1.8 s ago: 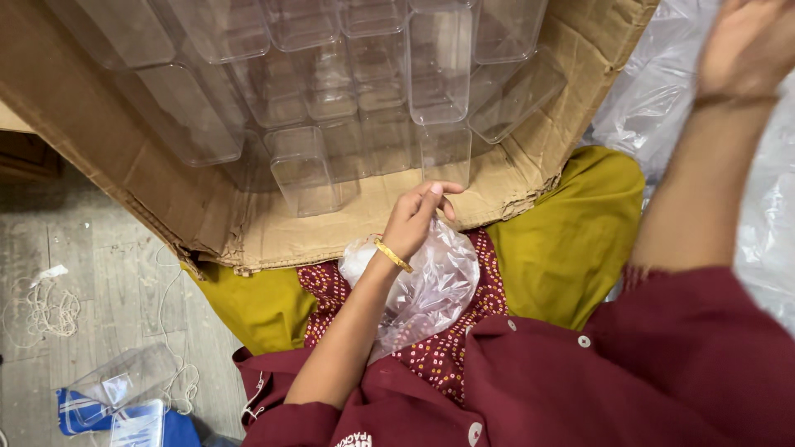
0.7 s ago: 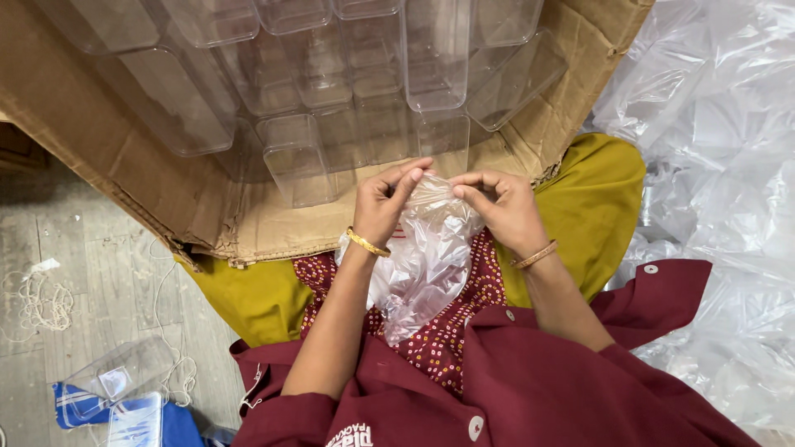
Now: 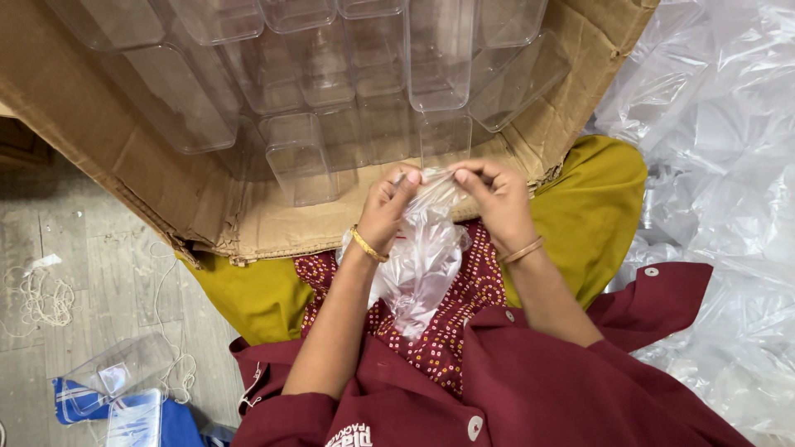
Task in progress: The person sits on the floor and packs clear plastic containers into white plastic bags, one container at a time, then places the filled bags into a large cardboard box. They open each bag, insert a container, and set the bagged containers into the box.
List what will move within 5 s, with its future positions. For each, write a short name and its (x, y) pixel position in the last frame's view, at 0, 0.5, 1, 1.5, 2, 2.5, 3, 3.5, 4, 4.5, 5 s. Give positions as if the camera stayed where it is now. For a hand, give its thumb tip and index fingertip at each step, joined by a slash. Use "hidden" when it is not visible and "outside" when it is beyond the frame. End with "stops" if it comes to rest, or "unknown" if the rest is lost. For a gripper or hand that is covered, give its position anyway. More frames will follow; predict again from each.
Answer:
clear plastic container: (445, 140) (445, 140) (439, 164) (441, 203) (405, 185) (723, 46) hidden hidden hidden hidden hidden
thin translucent plastic bag: (422, 248) (436, 201) (435, 199) (451, 218) (389, 183) (716, 40) hidden hidden hidden hidden hidden
thin translucent plastic bag: hidden hidden hidden hidden hidden hidden hidden hidden hidden (409, 209) (520, 41)
packet of white plastic bags: (385, 267) (385, 267) (385, 267) (385, 267) (385, 267) (385, 267) (398, 248) (383, 245) (384, 246) (390, 243) (381, 247)
left hand: (417, 176)/(421, 186) (412, 151)/(403, 149) (402, 129)/(399, 134) (393, 164)/(406, 164) (410, 180)/(413, 172) (352, 183)/(354, 162) (374, 213)/(384, 210) (372, 203)/(386, 194) (377, 206)/(387, 189) (379, 199)/(384, 174) (391, 199)/(406, 189)
right hand: (460, 176)/(454, 172) (483, 146)/(479, 138) (474, 147)/(466, 115) (461, 159)/(456, 150) (455, 165)/(435, 140) (746, 41)/(769, 7) (644, 33)/outside (418, 225)/(414, 217) (420, 215)/(422, 211) (426, 205)/(424, 186) outside

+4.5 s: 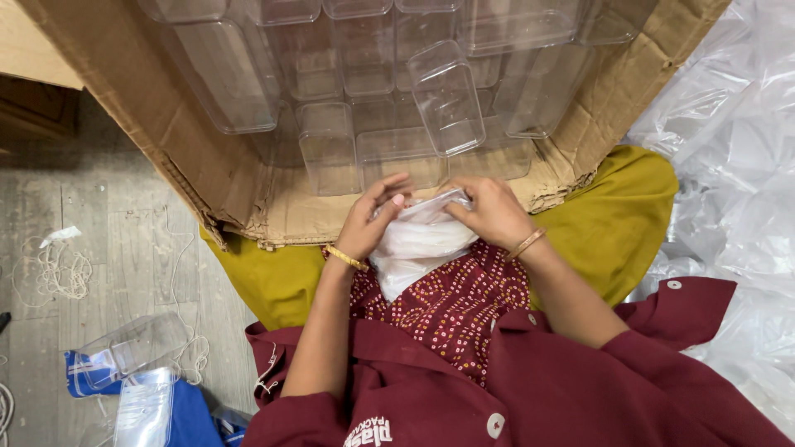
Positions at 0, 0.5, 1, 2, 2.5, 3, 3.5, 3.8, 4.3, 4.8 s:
clear plastic container: (447, 99) (447, 99) (447, 99) (447, 99) (447, 99) (447, 99) (447, 99) (447, 99) (469, 86) (462, 84)
clear plastic container: (401, 159) (401, 159) (401, 159) (401, 159) (401, 159) (402, 155) (401, 155) (398, 139) (405, 118) (405, 118)
thin translucent plastic bag: (429, 211) (561, 64) (360, 165) (350, 276) (355, 278) (356, 274) (355, 268) (348, 268) (354, 274) (355, 276)
packet of white plastic bags: (420, 242) (436, 241) stops
left hand: (402, 199)/(408, 175) (416, 200)/(429, 191) (348, 170)/(369, 165) (333, 187)/(337, 177) (343, 197)/(343, 182) (338, 193)/(332, 182) (329, 187)/(301, 160) (333, 189)/(306, 160) (338, 196)/(317, 163) (340, 198)/(320, 161)
right hand: (446, 209)/(445, 190) (642, 13)/(655, 1) (376, 267)/(362, 246) (382, 189)/(378, 192) (385, 182)/(382, 168) (399, 179)/(381, 125) (407, 183)/(399, 130) (405, 179)/(410, 116) (436, 148)/(439, 123) (437, 140)/(523, 60)

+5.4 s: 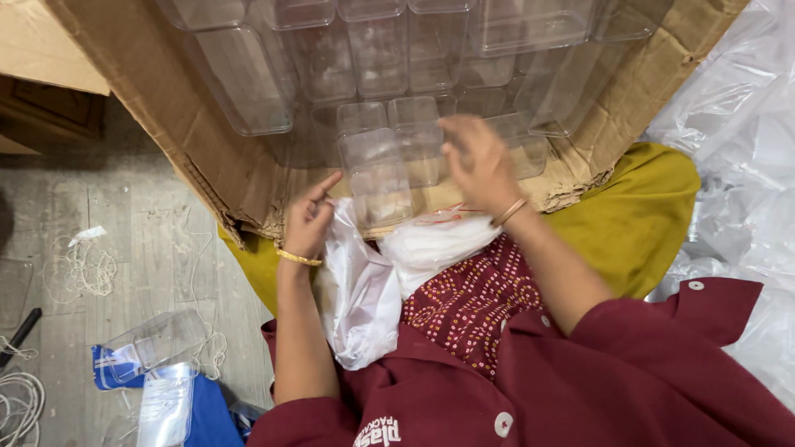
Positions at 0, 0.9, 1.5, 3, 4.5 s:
clear plastic container: (532, 25) (532, 25) (504, 76) (440, 175) (441, 214)
clear plastic container: (512, 149) (486, 145) (481, 141) (473, 123) (473, 123)
thin translucent plastic bag: (360, 288) (363, 278) (368, 279) (385, 256) (383, 272)
left hand: (334, 206)/(338, 178) (342, 190)/(341, 163) (344, 190)/(340, 159) (435, 227)/(419, 148) (431, 259)/(418, 180)
right hand: (447, 148)/(443, 119) (480, 183)/(471, 120) (472, 157)/(486, 136) (450, 234)/(454, 144) (451, 261)/(454, 180)

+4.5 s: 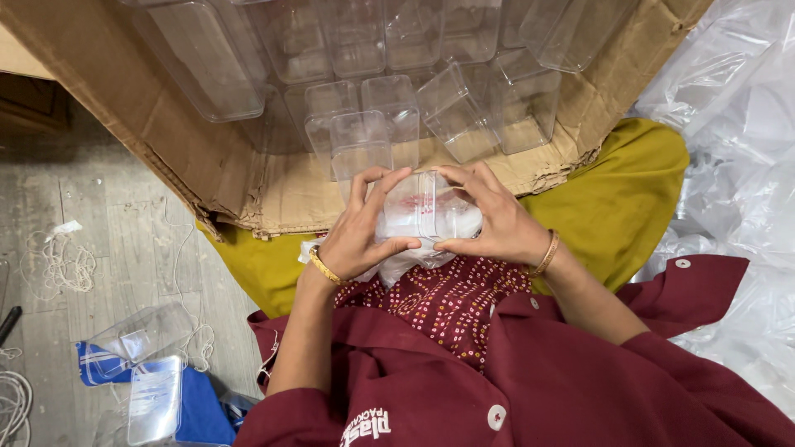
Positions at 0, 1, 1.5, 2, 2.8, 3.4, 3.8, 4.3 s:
clear plastic container: (425, 207) (425, 212) (407, 154) (407, 142) stops
thin translucent plastic bag: (373, 263) (377, 263) (356, 238) (376, 244) (395, 245) (394, 245) (393, 240) (402, 228)
left hand: (420, 249)/(404, 170) (429, 244)/(402, 167) (361, 195)/(351, 141) (393, 209)/(368, 130) (398, 181)/(395, 178) (392, 176)/(403, 195) (358, 194)/(361, 206) (378, 169)/(382, 134)
right hand: (440, 250)/(441, 168) (435, 251)/(433, 170) (403, 168)/(442, 99) (411, 207)/(402, 188) (425, 187)/(427, 181) (421, 172)/(414, 168) (478, 202)/(465, 215) (457, 151)/(428, 118)

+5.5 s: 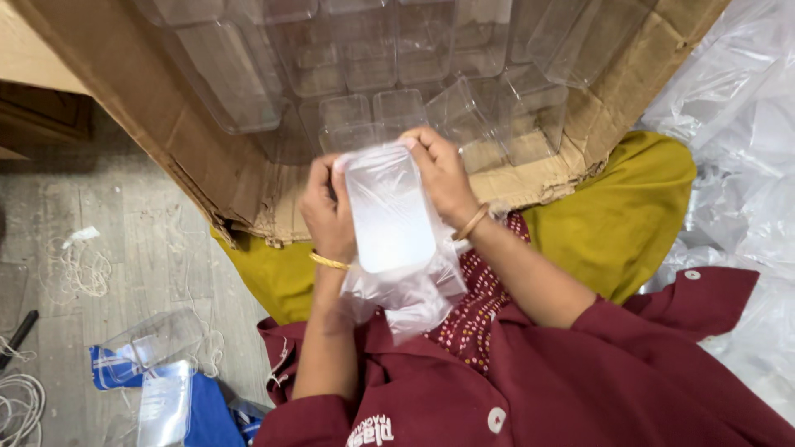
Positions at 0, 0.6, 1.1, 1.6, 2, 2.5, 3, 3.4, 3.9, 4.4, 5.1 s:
clear plastic container: (389, 214) outside hidden hidden hidden hidden hidden hidden hidden hidden hidden
clear plastic container: (349, 139) (349, 139) (349, 139) (349, 139) (349, 139) (349, 139) (364, 197) (358, 203) (758, 51) hidden hidden
thin translucent plastic bag: (397, 242) outside hidden hidden hidden hidden hidden hidden hidden hidden hidden
thin translucent plastic bag: hidden (386, 268) (383, 269) (387, 248) (383, 259) (374, 214) (370, 229) (343, 212) (738, 59) hidden hidden
thin translucent plastic bag: hidden hidden hidden hidden hidden (279, 252) (274, 237) (278, 258) (383, 207) (389, 220) (397, 220)
left hand: (341, 166)/(347, 161) (415, 182)/(418, 159) (386, 172)/(406, 159) (382, 188)/(379, 167) (370, 192)/(384, 207) (335, 171)/(327, 183) (317, 180)/(326, 181) (348, 217)/(343, 201) (399, 186)/(395, 148) (399, 176)/(403, 153) (386, 178)/(388, 169)
right hand: (408, 137)/(400, 142) outside unknown

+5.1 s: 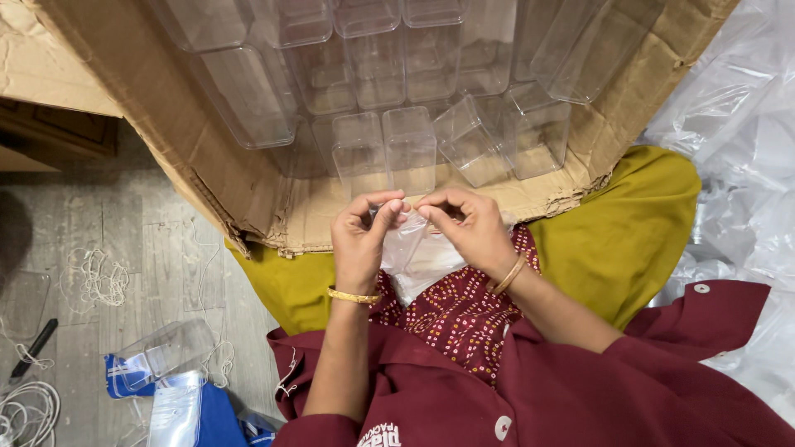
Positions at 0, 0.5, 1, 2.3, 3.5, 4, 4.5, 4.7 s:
clear plastic container: (410, 149) (410, 149) (410, 149) (390, 230) (450, 165) hidden hidden hidden
clear plastic container: (359, 154) (359, 154) (359, 154) (359, 154) (359, 154) (375, 156) stops
thin translucent plastic bag: (407, 242) (405, 243) (423, 240) (423, 270) (435, 160) hidden hidden hidden
left hand: (397, 203)/(399, 194) (392, 205)/(398, 222) (396, 216)/(399, 240) (349, 209)/(358, 204) (375, 183)/(356, 157) (367, 176)/(345, 153) stops
right hand: (431, 210)/(426, 204) (431, 207)/(426, 201) (435, 201)/(430, 204) (420, 195)/(409, 191) (495, 199)/(528, 137) outside (478, 239)/(466, 231) (460, 232)/(446, 223)

